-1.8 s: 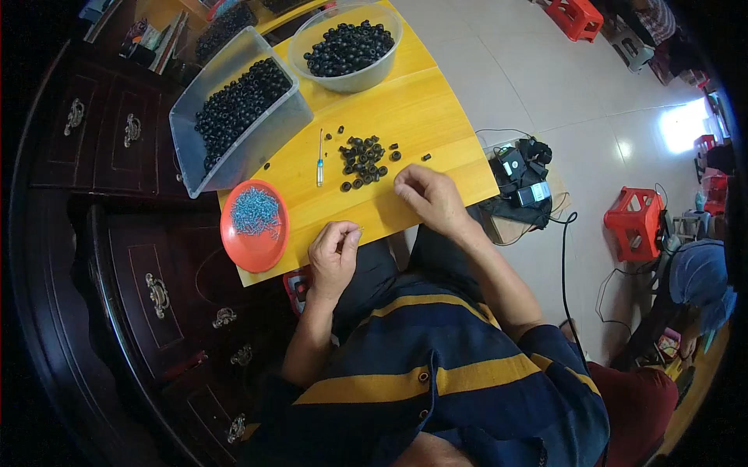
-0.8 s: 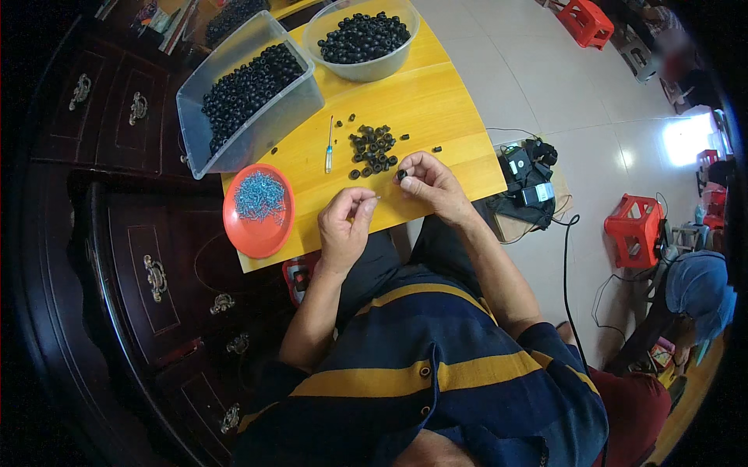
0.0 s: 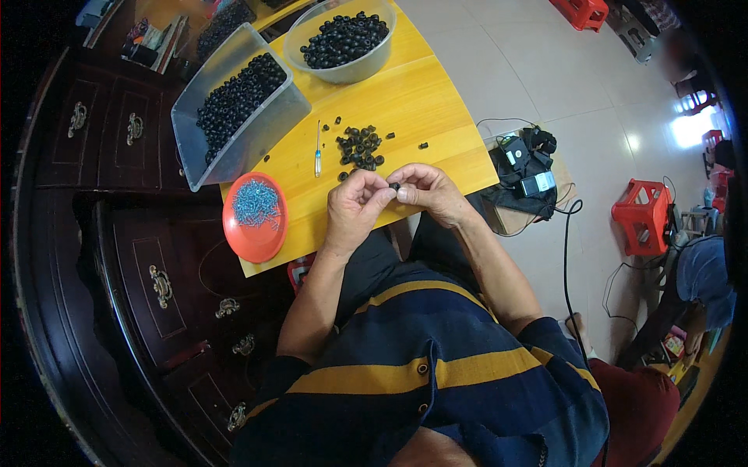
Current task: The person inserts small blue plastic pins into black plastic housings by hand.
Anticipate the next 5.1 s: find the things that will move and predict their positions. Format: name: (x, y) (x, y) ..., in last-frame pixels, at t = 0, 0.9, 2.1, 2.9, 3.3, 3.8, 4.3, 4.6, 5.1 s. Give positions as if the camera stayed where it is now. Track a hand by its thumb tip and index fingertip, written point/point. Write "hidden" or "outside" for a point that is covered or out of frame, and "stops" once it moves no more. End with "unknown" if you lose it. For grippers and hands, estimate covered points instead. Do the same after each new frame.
black plastic housing: (395, 187) (448, 177) (414, 150) (399, 172) (385, 185) (382, 194) (378, 202) (379, 206) (381, 224)
small black cylindrical insert: (423, 145) hidden hidden (388, 194) (373, 193) (373, 197) hidden hidden hidden
left hand: (389, 191)/(384, 188) (427, 151)/(424, 143) (430, 204)/(427, 197) (383, 197)/(381, 191) (372, 196)/(372, 186) (370, 199)/(370, 189) (370, 208)/(368, 202) (371, 212)/(369, 206) (379, 235)/(382, 210)
right hand: (399, 193)/(391, 179) (453, 182)/(446, 171) (421, 153)/(416, 141) (411, 173)/(404, 160) (396, 185)/(387, 172) (391, 195)/(385, 184) (386, 205)/(380, 195) (388, 208)/(380, 197) (387, 225)/(378, 204)

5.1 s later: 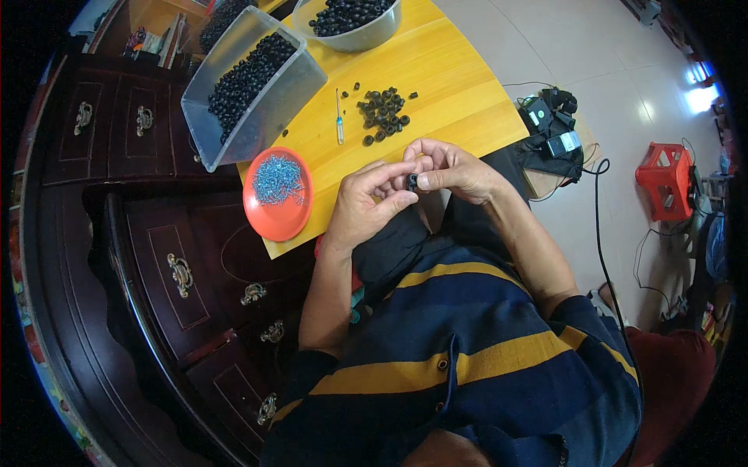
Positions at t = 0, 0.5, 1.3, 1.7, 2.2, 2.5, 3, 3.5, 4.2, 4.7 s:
black plastic housing: (413, 182) (413, 194) (410, 192) (378, 170) (383, 169) (408, 175) (278, 102) hidden hidden hidden
left hand: (411, 195)/(412, 168) (418, 208)/(421, 186) (413, 199)/(411, 184) (387, 180)/(380, 159) (391, 177)/(384, 160) (412, 190)/(414, 170) (287, 119)/(276, 97) (379, 187)/(377, 179) (365, 169)/(357, 154) (226, 84)/(223, 80)
right hand: (420, 182)/(407, 163) (419, 196)/(409, 177) (415, 193)/(412, 176) (420, 131)/(417, 124) (434, 101)/(437, 102) (432, 104)/(437, 104) stops

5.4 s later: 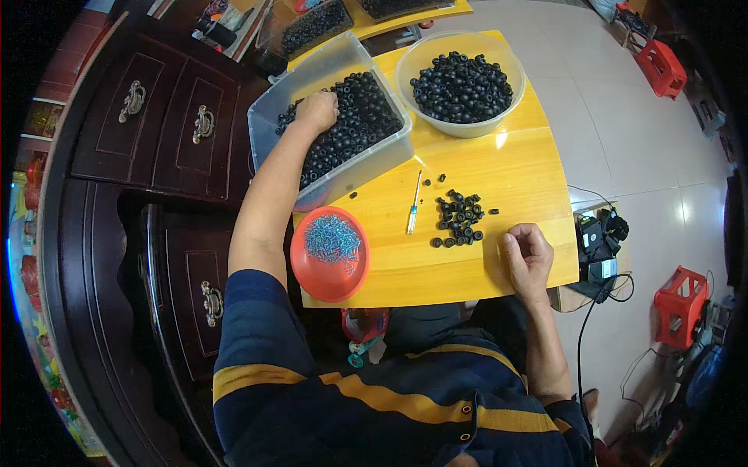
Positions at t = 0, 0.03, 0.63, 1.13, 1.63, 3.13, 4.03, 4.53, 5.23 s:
black plastic housing: hidden hidden (388, 130) (473, 190) (498, 255) hidden hidden hidden hidden
black plastic housing: hidden hidden hidden hidden hidden hidden (475, 229) (475, 229) (495, 235)
left hand: (333, 111)/(331, 107) (334, 110)/(332, 107) (371, 121)/(389, 116) (465, 185)/(470, 168) (495, 262)/(501, 247) (446, 252)/(449, 240) (447, 248)/(449, 233) (433, 252)/(435, 235) (454, 259)/(457, 244)
right hand: (509, 236)/(513, 239) (509, 236)/(513, 239) (503, 232)/(506, 233) (502, 231)/(504, 229) (497, 267)/(498, 261) (469, 274)/(470, 264) (488, 250)/(484, 245) (483, 239)/(488, 227) (490, 241)/(496, 232)

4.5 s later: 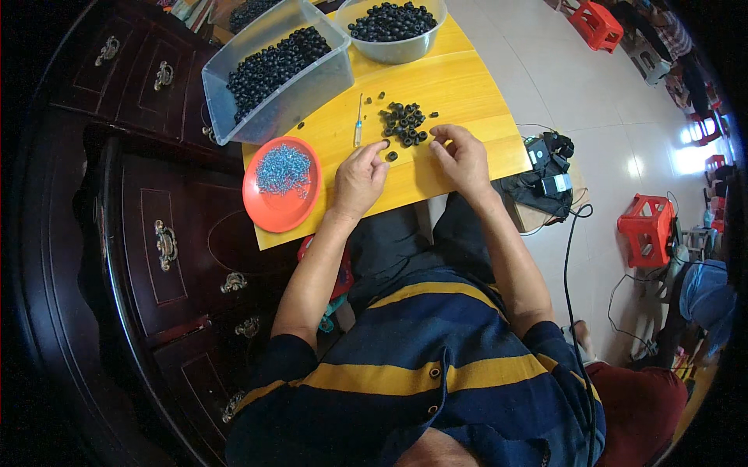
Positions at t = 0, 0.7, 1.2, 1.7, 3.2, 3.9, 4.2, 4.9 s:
black plastic housing: (422, 135) (443, 139) (450, 139) (446, 142) (446, 141) (445, 142) (445, 141) (396, 187)
small blue pin: hidden hidden hidden hidden hidden (284, 179) (281, 177) (393, 182)
left hand: (385, 164)/(385, 147) (407, 165)/(408, 150) (303, 174)/(302, 171) (293, 205)/(293, 199) (294, 194)/(291, 194) (286, 183)/(283, 176) (285, 181)/(283, 172) (387, 179)/(384, 167)
right hand: (431, 144)/(435, 134) (439, 146)/(444, 139) (448, 144)/(447, 134) (445, 147)/(444, 136) (445, 147)/(444, 134) (444, 148)/(443, 135) (445, 146)/(442, 134) (401, 180)/(395, 190)

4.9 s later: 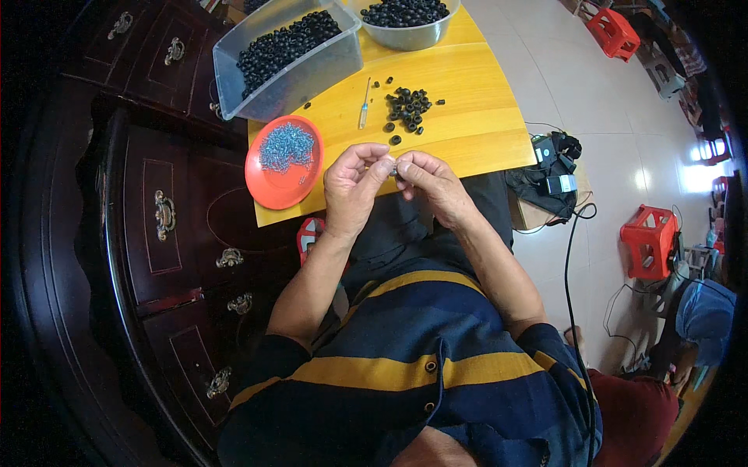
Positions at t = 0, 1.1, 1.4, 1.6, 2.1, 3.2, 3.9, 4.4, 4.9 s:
black plastic housing: (396, 170) hidden hidden hidden hidden (385, 171) (389, 170) (400, 168) (431, 156)
small blue pin: hidden hidden hidden hidden hidden (301, 169) (380, 166) hidden hidden
left hand: (388, 162)/(385, 149) (381, 180)/(383, 170) (378, 181)/(382, 169) (362, 189)/(366, 179) (289, 182)/(285, 167) (300, 174)/(298, 171) (375, 169)/(377, 161) (393, 176)/(396, 162) (413, 164)/(412, 146)
right hand: (402, 164)/(395, 173) (391, 174)/(387, 180) (387, 179)/(385, 186) (372, 185)/(371, 192) (352, 184)/(346, 188) (388, 173)/(379, 167) (396, 174)/(388, 161) (403, 172)/(398, 161) (437, 159)/(431, 151)

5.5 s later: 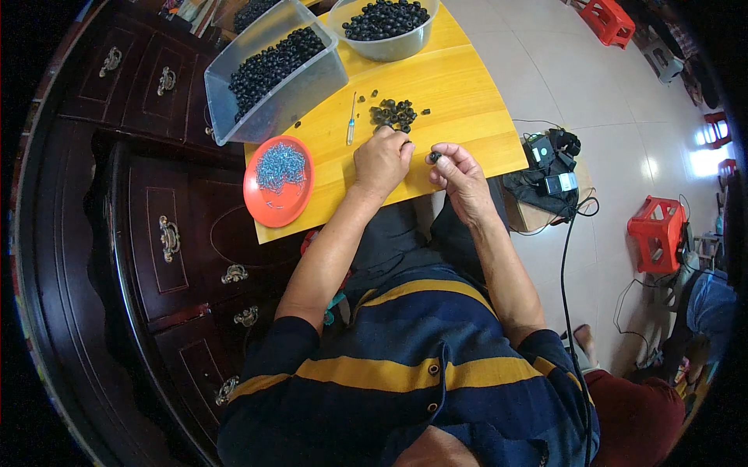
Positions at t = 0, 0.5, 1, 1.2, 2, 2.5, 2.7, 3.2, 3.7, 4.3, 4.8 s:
black plastic housing: (435, 156) (424, 153) (411, 162) (411, 163) (409, 164) (411, 165) (412, 165) (412, 165) (415, 165) (414, 161) (412, 158)
left hand: (413, 146)/(404, 140) (400, 157)/(398, 151) (400, 167)/(400, 157) (398, 167)/(399, 158) (396, 168)/(398, 160) (399, 170)/(398, 164) (400, 171)/(399, 165) (401, 172)/(399, 165) (403, 173)/(401, 166) (400, 168)/(403, 162) (395, 163)/(395, 156)
right hand: (441, 159)/(434, 149) (431, 154)/(425, 145) (418, 162)/(412, 155) (416, 162)/(411, 157) (415, 163)/(410, 156) (417, 164)/(411, 158) (419, 163)/(412, 158) (417, 164)/(413, 157) (420, 164)/(416, 157) (421, 161)/(417, 153) (421, 157)/(415, 152)

